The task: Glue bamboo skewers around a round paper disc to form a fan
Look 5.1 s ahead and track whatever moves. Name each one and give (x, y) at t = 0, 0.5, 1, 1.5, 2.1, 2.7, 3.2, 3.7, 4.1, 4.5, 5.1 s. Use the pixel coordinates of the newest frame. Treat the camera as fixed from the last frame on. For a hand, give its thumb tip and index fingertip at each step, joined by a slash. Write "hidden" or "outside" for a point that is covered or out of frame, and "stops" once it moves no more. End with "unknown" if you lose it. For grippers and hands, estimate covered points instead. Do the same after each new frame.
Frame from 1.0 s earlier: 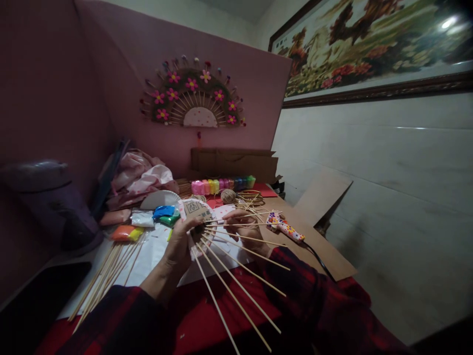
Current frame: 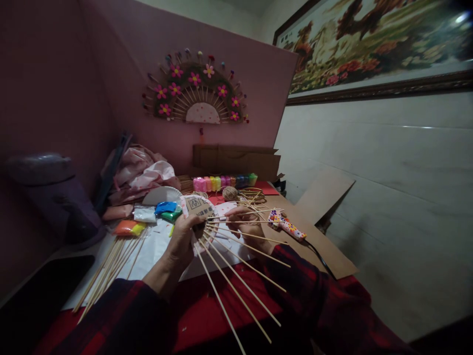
paper disc fan with bamboo skewer ribs: (209, 230) (209, 230) (209, 230) (207, 229) (206, 226) (204, 221) (200, 219) (208, 226) stops
left hand: (206, 218)/(205, 209) (209, 217)/(207, 206) (210, 218)/(206, 205) (207, 215)/(203, 205) (205, 216)/(202, 206) (203, 212)/(198, 202) (198, 211)/(194, 200) (209, 215)/(205, 207) stops
right hand: (229, 216)/(228, 218) (230, 216)/(228, 217) (229, 216)/(228, 217) (226, 219)/(225, 214) (225, 218)/(223, 221) (223, 219)/(223, 224) (237, 205)/(232, 207) unknown

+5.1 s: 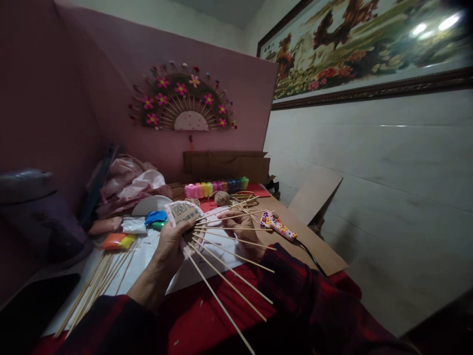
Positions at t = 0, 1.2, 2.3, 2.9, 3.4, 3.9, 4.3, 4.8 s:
right hand: (221, 217)/(220, 219) (216, 223)/(214, 227) (213, 229)/(212, 231) stops

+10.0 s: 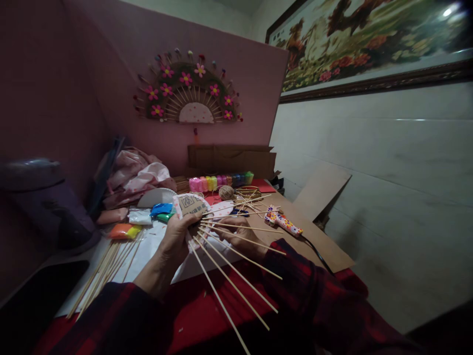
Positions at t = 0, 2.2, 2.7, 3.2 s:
paper disc fan with bamboo skewer ribs: (205, 226) (174, 208) (139, 212) (76, 204)
left hand: (204, 215)/(200, 207) (167, 197)/(164, 189) (129, 201)/(125, 191) (63, 190)/(71, 171)

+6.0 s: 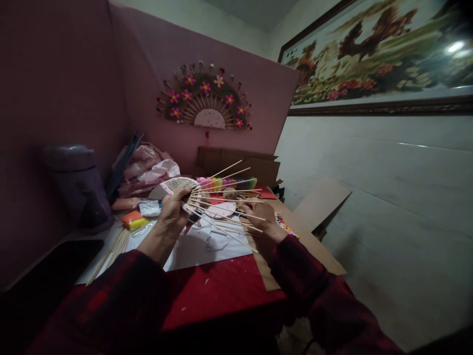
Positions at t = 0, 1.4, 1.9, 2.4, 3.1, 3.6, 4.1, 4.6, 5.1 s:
paper disc fan with bamboo skewer ribs: (197, 198) (205, 214) (208, 220) (211, 227) (216, 228) stops
left hand: (192, 191)/(189, 185) (203, 198)/(201, 196) (205, 203)/(207, 202) (204, 210)/(207, 205) (210, 211)/(213, 210) (214, 213)/(217, 210) (217, 219)/(217, 212) stops
right hand: (241, 205)/(240, 208) (235, 216)/(231, 220) (234, 216)/(231, 219) (229, 220)/(226, 221) (236, 213)/(231, 209) unknown

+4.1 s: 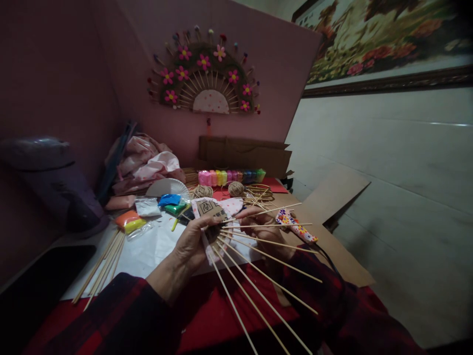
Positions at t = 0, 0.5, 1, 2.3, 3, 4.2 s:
paper disc fan with bamboo skewer ribs: (221, 234) (220, 233) (221, 233) (216, 226) (228, 240) (227, 242)
floral patterned hot glue gun: (294, 224) (294, 224) (294, 224) (291, 219) (291, 218) (266, 225)
left hand: (220, 222)/(221, 214) (220, 224)/(220, 216) (221, 224)/(220, 215) (215, 216)/(213, 207) (237, 233)/(235, 219) (234, 223)/(240, 221)

